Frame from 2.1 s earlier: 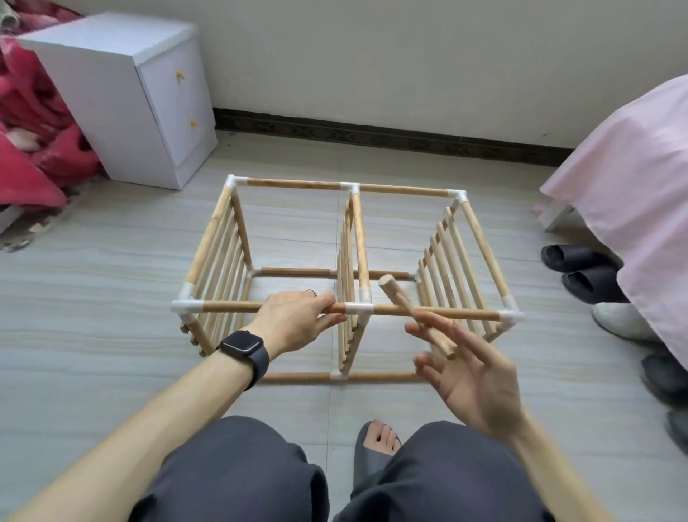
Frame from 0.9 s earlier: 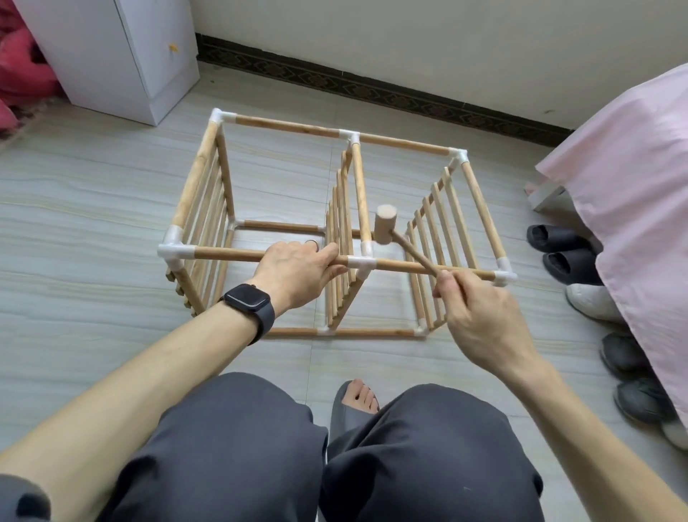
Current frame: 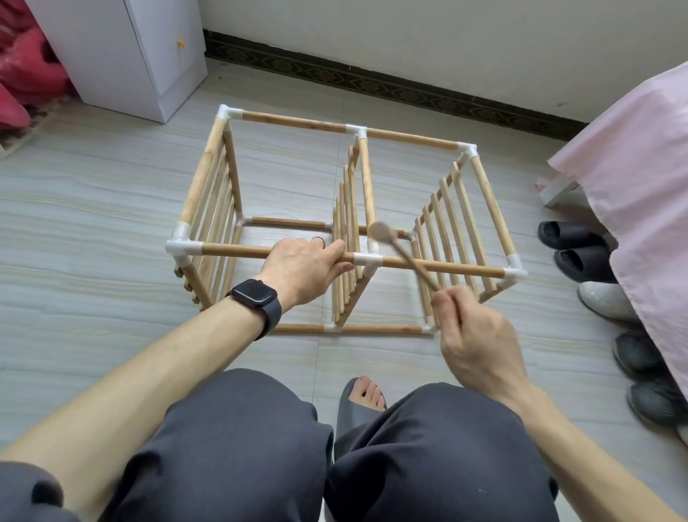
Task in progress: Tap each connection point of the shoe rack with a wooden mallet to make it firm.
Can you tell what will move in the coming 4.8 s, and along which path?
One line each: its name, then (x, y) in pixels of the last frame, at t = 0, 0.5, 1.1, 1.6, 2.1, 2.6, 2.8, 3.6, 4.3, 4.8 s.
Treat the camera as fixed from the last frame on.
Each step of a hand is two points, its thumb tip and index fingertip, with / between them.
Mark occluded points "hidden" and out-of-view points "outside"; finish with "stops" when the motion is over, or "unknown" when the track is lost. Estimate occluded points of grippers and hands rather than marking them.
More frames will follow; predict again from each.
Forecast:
wooden slatted shoe rack: (349, 223) (348, 223) (344, 221) (343, 220) (354, 223) (354, 223) (354, 223) (377, 223) (374, 224) (382, 220)
small wooden mallet: (402, 254) (417, 228) (417, 206) (393, 220) (370, 217) (283, 230) (277, 232) (286, 248) (291, 212) (285, 266)
left hand: (351, 257)/(330, 251) (351, 257)/(331, 251) (349, 258)/(331, 249) (350, 259)/(330, 252) (340, 234)/(330, 220) (254, 214)/(249, 181) (238, 248)/(169, 184) (262, 268)/(263, 256) stops
right hand: (445, 293)/(440, 308) (444, 265)/(442, 246) (446, 123)/(451, 160) (390, 171)/(394, 203) (415, 170)/(390, 205) (316, 258)/(302, 290) (310, 262)/(307, 291) (327, 279)/(340, 295) (333, 271)/(341, 281) (327, 287)/(327, 287)

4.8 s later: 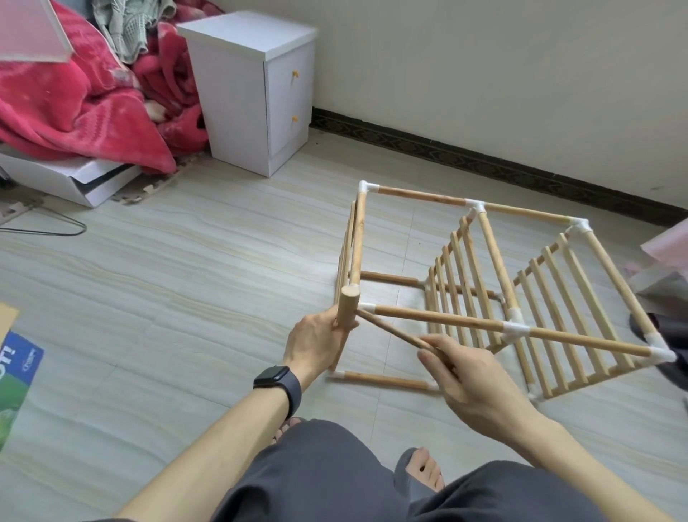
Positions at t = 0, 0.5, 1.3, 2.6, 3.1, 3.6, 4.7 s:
wooden slatted shoe rack: (478, 296) (478, 287) (459, 273) (504, 286) (492, 298) (457, 312) (464, 310)
small wooden mallet: (382, 324) (435, 234) (370, 256) (498, 345) (501, 274) (465, 284) (526, 320)
left hand: (350, 317)/(348, 312) (363, 318)/(360, 312) (362, 324)/(358, 318) (356, 291)/(351, 282) (321, 280)/(321, 263) (313, 262)/(308, 268) (453, 345)/(430, 332)
right hand: (421, 351)/(417, 350) (472, 221)/(450, 230) (383, 189)/(374, 214) (484, 331)/(486, 341) (492, 260)/(494, 280) (463, 276)/(463, 296) (591, 364)/(556, 346)

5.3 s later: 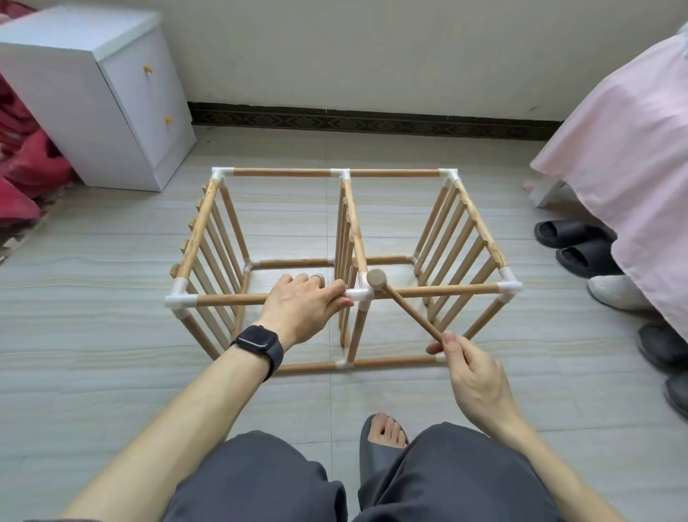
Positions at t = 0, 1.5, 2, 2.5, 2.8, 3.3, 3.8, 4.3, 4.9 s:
small wooden mallet: (404, 305) (498, 304) (536, 306) (598, 278) (562, 292) (375, 284) (228, 291) (229, 309) (243, 263)
left hand: (350, 298)/(335, 290) (367, 304)/(368, 271) (387, 296)/(364, 296) (382, 297)/(361, 298) (379, 299)/(358, 299) (235, 284)/(213, 253) (214, 316)/(216, 317) stops
right hand: (450, 331)/(431, 355) (527, 352)/(511, 377) (555, 350)/(543, 376) (592, 341)/(581, 367) (575, 344)/(564, 366) (413, 324)/(413, 356) (275, 312)/(291, 335) (271, 326)/(295, 339) (292, 295)/(310, 315)

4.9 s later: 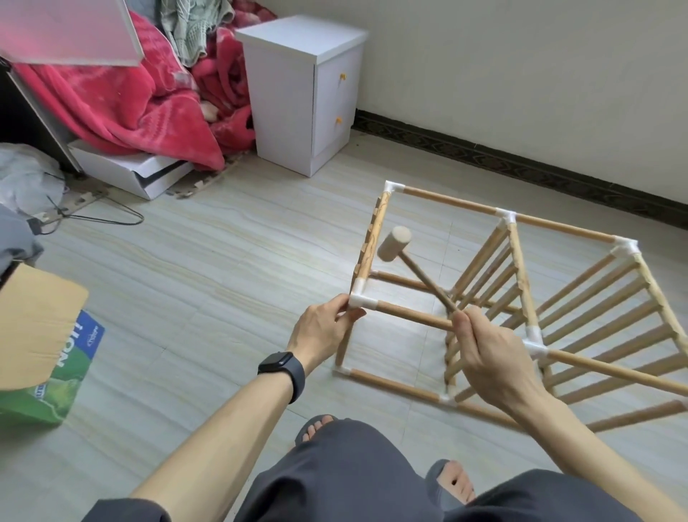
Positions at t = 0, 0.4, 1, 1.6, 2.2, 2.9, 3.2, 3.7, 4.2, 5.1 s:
wooden slatted shoe rack: (500, 305) (495, 311) (508, 321) (497, 312) (503, 315) (517, 325) (517, 324) (520, 323) (502, 327) (505, 328)
small wooden mallet: (417, 270) (436, 284) (438, 249) (418, 179) (427, 220) (550, 223) (529, 239) (559, 250) (675, 262) (660, 270)
left hand: (361, 306)/(357, 305) (327, 263)/(340, 260) (376, 247)/(365, 249) (377, 247)/(365, 247) (377, 246)/(366, 246) (376, 246)/(365, 248) (376, 244)/(365, 246) (378, 249)/(382, 214) (547, 290)/(544, 264) (534, 294)/(529, 291)
right hand: (456, 315)/(461, 340) (465, 322)/(469, 348) (459, 278)/(456, 303) (424, 223)/(427, 241) (448, 243)/(446, 268) (558, 258)/(549, 283) (554, 258)/(544, 284) (577, 274)/(565, 299) outside/(670, 311) (674, 297)/(660, 316)

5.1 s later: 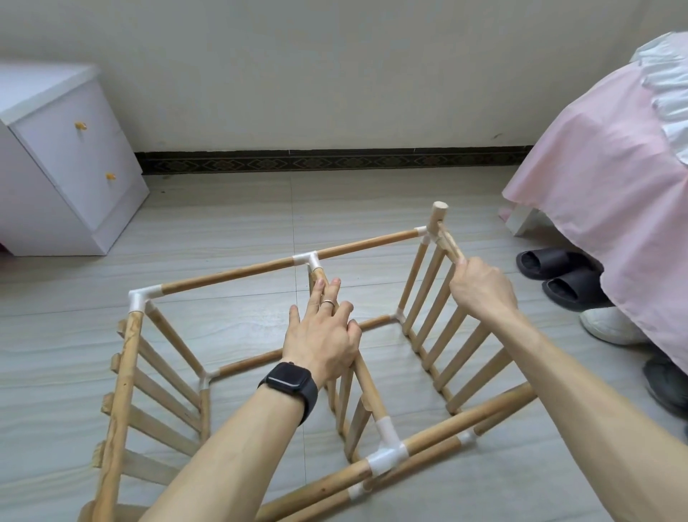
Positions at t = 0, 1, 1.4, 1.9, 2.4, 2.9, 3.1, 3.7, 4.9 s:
wooden slatted shoe rack: (344, 366) (321, 422) (213, 392) (207, 329) (231, 341) (226, 358) (220, 360) (231, 370) (234, 378)
small wooden mallet: (447, 238) (285, 359) (300, 230) (346, 300) (596, 350) (498, 106) (426, 282) (447, 315) outside
left hand: (351, 318)/(351, 311) (55, 508)/(98, 465) outside/(1, 206) (210, 181)/(245, 170) (323, 229)/(325, 212) (288, 255)/(271, 246) (293, 256)/(277, 247) (298, 249)/(286, 236) (327, 286)/(317, 233)
right hand: (466, 260)/(465, 281) (337, 393)/(337, 382) (342, 294)/(324, 319) (365, 342)/(346, 356) outside/(656, 193) unknown

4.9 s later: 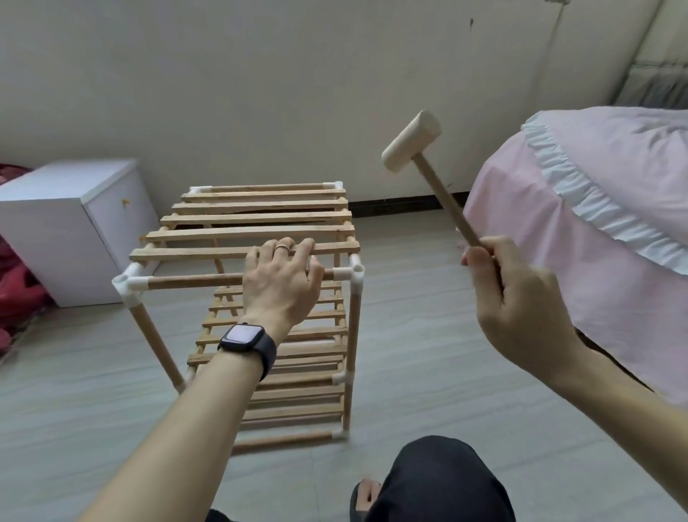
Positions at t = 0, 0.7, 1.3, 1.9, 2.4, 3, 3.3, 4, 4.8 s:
wooden slatted shoe rack: (269, 312) (267, 315) (275, 308) (283, 309) (281, 312) (277, 313) (292, 308) (318, 285) (313, 300)
small wooden mallet: (435, 183) (392, 257) (264, 208) (232, 278) (215, 240) (228, 282) (255, 202) (272, 222) (338, 191)
left hand: (312, 258)/(307, 240) (299, 256)/(296, 229) (184, 293)/(184, 293) (209, 302)/(218, 306) (212, 304)/(217, 304) (209, 304)/(216, 304) (245, 310)/(251, 309) (226, 215)/(207, 209) (226, 225)/(222, 243)
right hand: (468, 253)/(463, 269) (442, 284)/(442, 307) (295, 243)/(301, 264) (278, 298)/(283, 315) (272, 281)/(275, 296) (268, 305)/(285, 320) (284, 250)/(287, 277) (315, 251)/(312, 279) (374, 203)/(378, 229)

